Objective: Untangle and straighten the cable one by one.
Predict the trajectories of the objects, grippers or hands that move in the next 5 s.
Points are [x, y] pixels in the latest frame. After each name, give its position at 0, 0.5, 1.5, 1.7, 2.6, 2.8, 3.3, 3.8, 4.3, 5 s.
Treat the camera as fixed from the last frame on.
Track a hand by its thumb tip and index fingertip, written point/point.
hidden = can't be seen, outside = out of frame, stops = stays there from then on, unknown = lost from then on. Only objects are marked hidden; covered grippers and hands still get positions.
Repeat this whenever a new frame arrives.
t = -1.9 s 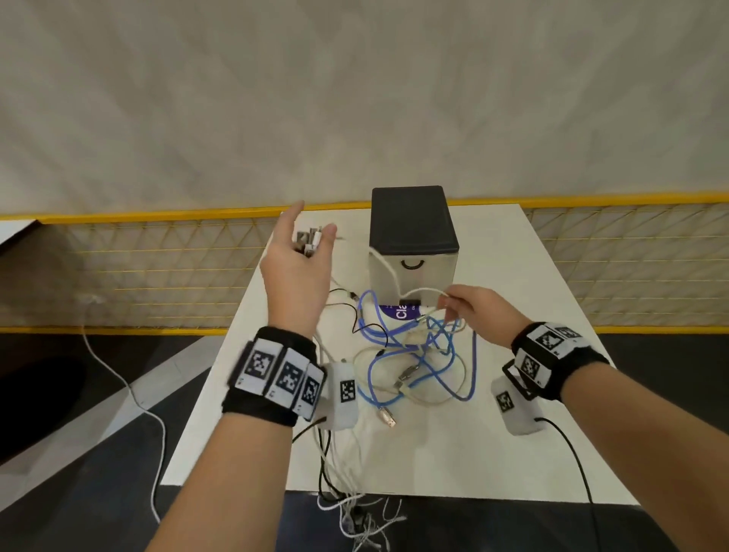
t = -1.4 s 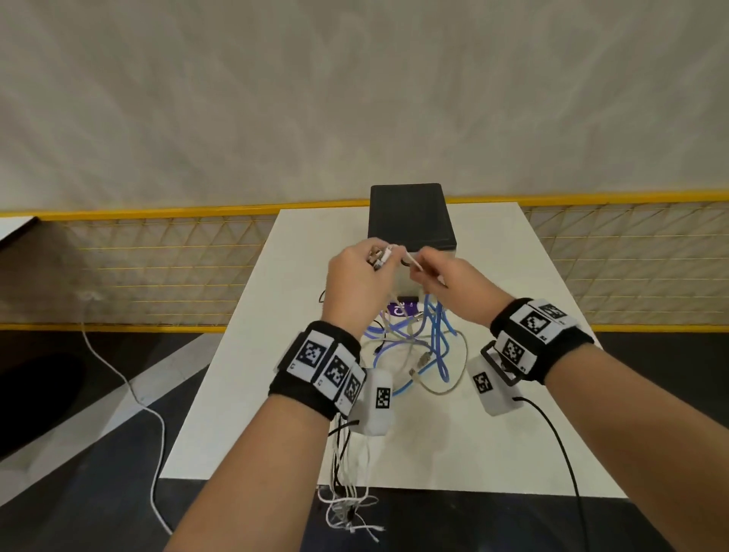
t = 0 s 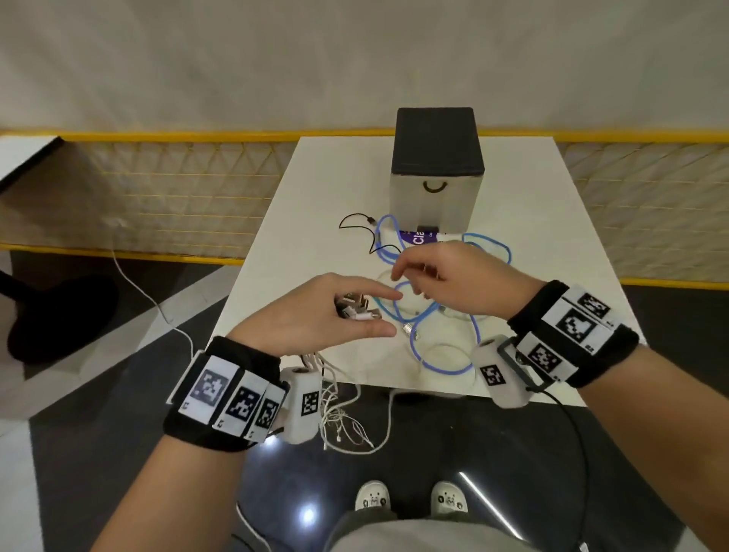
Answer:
bundle of mostly white cables: [326, 381] [352, 316] [338, 319] [338, 329] [359, 318] [361, 315] [387, 291] [401, 243] [390, 256] [383, 289]
white cable: [390, 415] [396, 425] [425, 435] [409, 437] hidden hidden hidden hidden hidden hidden
off-white cable: [456, 324] [456, 324] [456, 324] [456, 324] [456, 324] [456, 324] [450, 206] [429, 197] [440, 196] [438, 187]
left hand: [396, 329]/[406, 299] [391, 188]/[401, 203] [356, 171]/[369, 191] [359, 190]/[374, 199] [380, 207]/[373, 228] [381, 204]/[376, 223] [422, 183]/[423, 188] [409, 114]/[410, 122] [436, 151]/[424, 150] [406, 175]/[403, 178]
right hand: [410, 273]/[394, 281] [347, 339]/[344, 338] [421, 389]/[406, 385] [419, 341]/[412, 343] [471, 321]/[458, 301] [478, 320]/[470, 307] [471, 221]/[469, 217] [458, 260]/[448, 266] [463, 203]/[451, 217] [476, 235]/[472, 248]

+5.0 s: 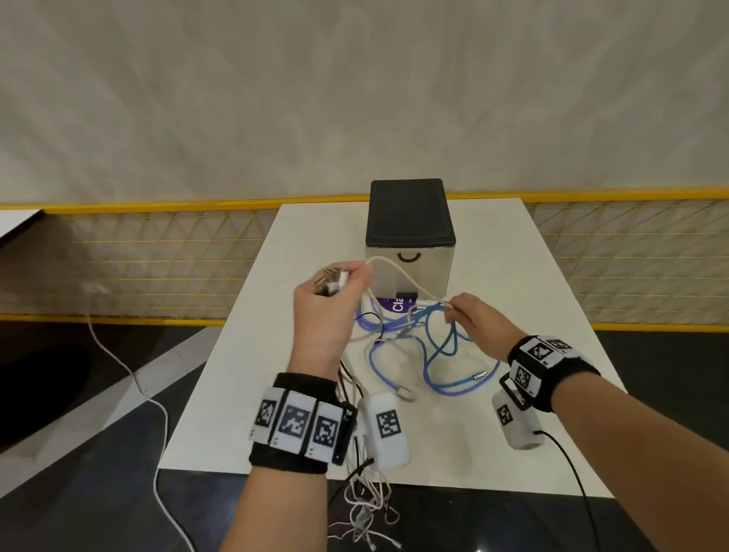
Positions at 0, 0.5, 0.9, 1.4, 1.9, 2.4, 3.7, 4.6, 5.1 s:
bundle of mostly white cables: [351, 387] [360, 502] [349, 498] [371, 495] [352, 487] [346, 475] [328, 440] [317, 430] [322, 435]
off-white cable: [404, 273] [399, 273] [393, 276] [394, 256] [401, 275] [396, 228] [403, 515] hidden hidden
left hand: [370, 266]/[367, 269] [402, 294]/[382, 255] [345, 253]/[337, 263] [418, 281]/[409, 275] [354, 251]/[348, 262] [311, 257]/[309, 268] [355, 311]/[351, 338] [231, 234]/[230, 282] [315, 271]/[306, 310]
right hand: [451, 310]/[448, 324] [427, 279]/[411, 275] [446, 314]/[447, 327] [420, 281]/[412, 284] [460, 307]/[459, 318] [494, 225]/[474, 221] [333, 450]/[333, 453] [368, 537]/[366, 516] [338, 537]/[338, 502]

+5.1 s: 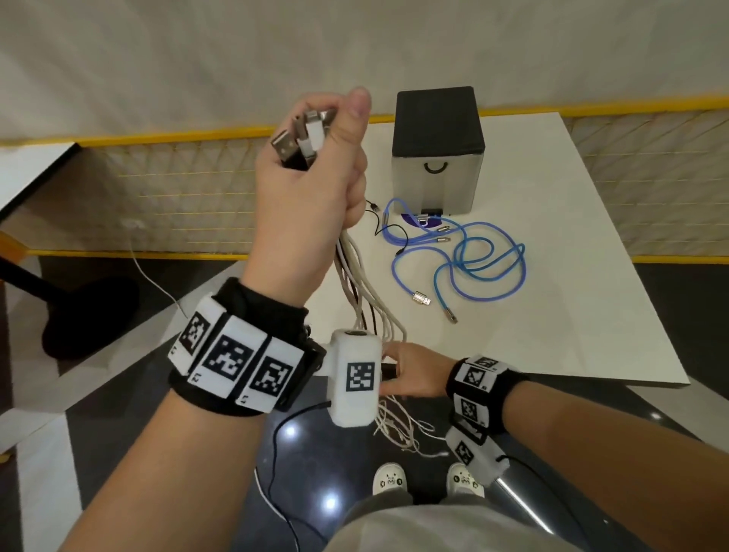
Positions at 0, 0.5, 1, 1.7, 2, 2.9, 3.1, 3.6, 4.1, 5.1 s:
bundle of mostly white cables: [359, 290] [354, 291] [338, 269] [315, 288] [334, 293] [377, 297] [374, 291] [400, 271] [369, 257] [377, 370]
off-white cable: hidden hidden hidden [414, 362] [422, 335] hidden hidden hidden hidden hidden
teal-blue cable: [476, 257] [476, 257] [476, 257] [476, 257] [476, 257] [478, 254] [477, 243] [469, 251] [412, 222] [443, 211]
left hand: [359, 99]/[352, 132] [312, 67]/[312, 110] [204, 19]/[192, 64] [204, 108]/[200, 134] [270, 109]/[262, 156] [365, 184]/[368, 199] [366, 182]/[367, 194] [455, 198]/[443, 170] [324, 146]/[324, 153] [410, 193]/[391, 164]
right hand: [371, 391]/[369, 369] [406, 419]/[393, 373] [428, 409]/[405, 375] [495, 419]/[448, 386] [491, 423]/[442, 398] [438, 299]/[432, 299] [446, 266]/[430, 264] [445, 197]/[435, 196] [457, 245]/[463, 260] [459, 205]/[457, 222]

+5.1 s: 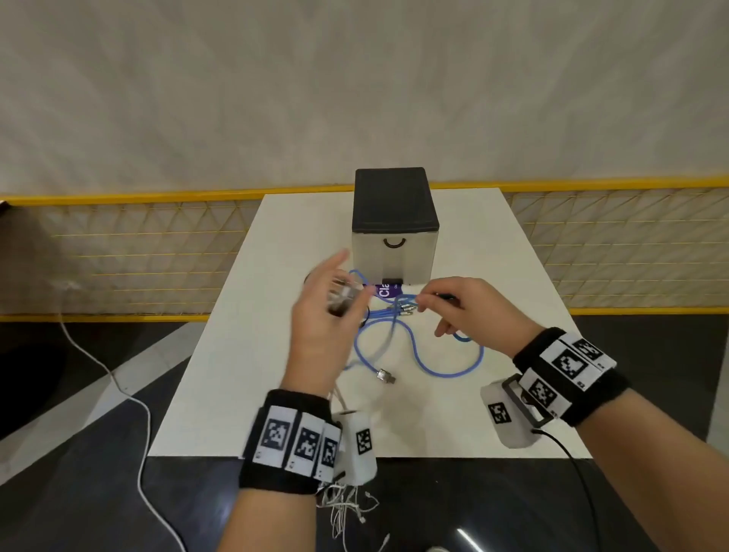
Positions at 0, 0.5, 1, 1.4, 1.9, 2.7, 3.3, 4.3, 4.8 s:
bundle of mostly white cables: [342, 495] [351, 406] [352, 514] [330, 420] [330, 493] [328, 450] [337, 465] [381, 386] [349, 410]
teal-blue cable: [404, 299] [393, 288] [412, 277] [427, 329] [376, 506] [366, 483] [348, 457] hidden hidden
blue multi-head cable: [416, 347] [416, 347] [416, 347] [416, 347] [416, 347] [416, 347] [416, 347] [460, 314] [424, 348]
left hand: [371, 288]/[351, 258] [361, 282]/[345, 289] [377, 301]/[354, 273] [374, 307]/[355, 314] [361, 366]/[346, 374] [305, 316]/[285, 333] [348, 338]/[330, 352] [404, 271]/[409, 254] [398, 304]/[386, 286]
right hand: [420, 296]/[419, 312] [416, 289]/[415, 295] [431, 273]/[417, 274] [427, 336]/[438, 350] [414, 485]/[419, 466] [404, 493]/[379, 480] [388, 395]/[374, 372] [396, 345]/[377, 345] [433, 360]/[445, 375]

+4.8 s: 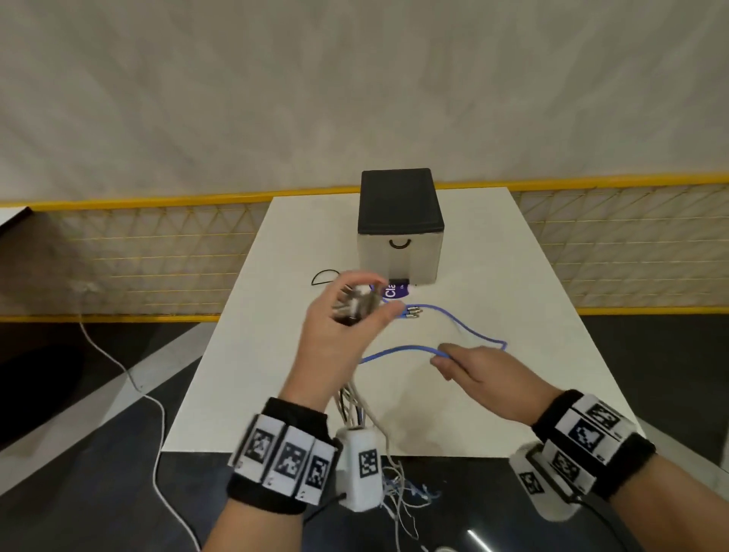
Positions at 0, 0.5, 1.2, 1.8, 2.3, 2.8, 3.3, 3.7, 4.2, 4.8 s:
bundle of mostly white cables: [352, 407] [327, 407] [364, 428] [332, 417] [352, 411] [331, 445] [335, 484] [343, 467] [355, 397] [323, 421]
blue multi-head cable: [427, 348] [419, 317] [449, 376] [421, 282] [424, 353] [393, 385] [397, 463] [421, 511] [350, 372] [331, 410]
left hand: [400, 304]/[387, 287] [321, 287]/[317, 280] [425, 329]/[422, 313] [321, 297]/[314, 279] [369, 279]/[366, 269] [326, 308]/[325, 302] [404, 389]/[408, 385] [399, 354]/[405, 345] [311, 267]/[304, 266] [319, 308]/[318, 306]
right hand: [435, 360]/[448, 375] [477, 326]/[488, 345] [432, 325]/[433, 324] [464, 288]/[450, 300] [445, 344]/[447, 352] [429, 424]/[429, 436] [418, 422]/[402, 369] [375, 444]/[360, 366] [376, 442]/[380, 440] [388, 371]/[376, 371]

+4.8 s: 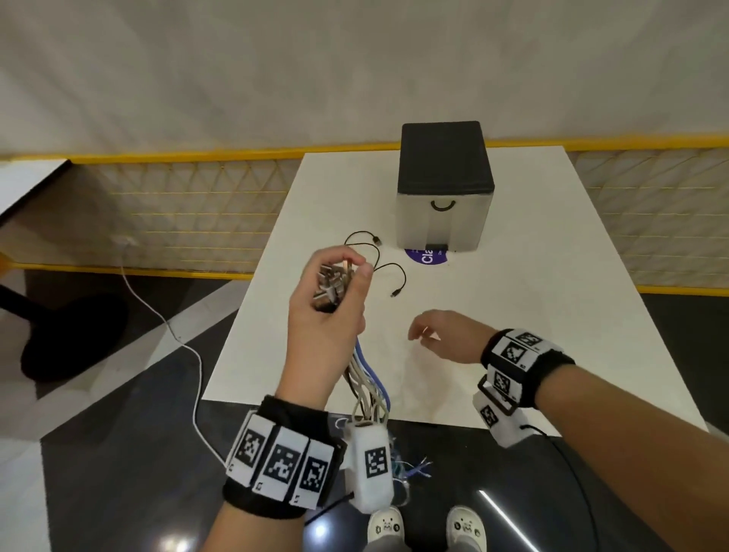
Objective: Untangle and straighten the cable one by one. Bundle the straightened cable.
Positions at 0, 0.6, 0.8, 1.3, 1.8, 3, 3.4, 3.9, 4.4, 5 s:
bundle of mostly white cables: [367, 387] [343, 368] [348, 367] [400, 391] [450, 413] [497, 463] [492, 454] [535, 451] [513, 334] [451, 304]
blue multi-head cable: [374, 376] [347, 356] [350, 352] hidden hidden hidden hidden hidden hidden hidden
short thin black cable: [377, 259] [379, 261] [388, 267] [423, 355] [506, 376] hidden hidden hidden hidden hidden
left hand: [364, 269]/[363, 266] [351, 268]/[347, 265] [352, 263]/[350, 261] [431, 289]/[422, 282] [471, 297]/[459, 279] [538, 305]/[530, 334] [493, 277]/[470, 304] [511, 440]/[531, 335] [442, 286]/[424, 314] [495, 315]/[461, 332]
right hand: [424, 338]/[411, 337] [414, 308]/[405, 306] [414, 319]/[413, 317] [443, 295]/[448, 296] [486, 361]/[475, 319] [443, 363]/[456, 403] [433, 364]/[465, 387] [444, 368]/[449, 379] [497, 352]/[517, 374] [447, 355]/[467, 379]

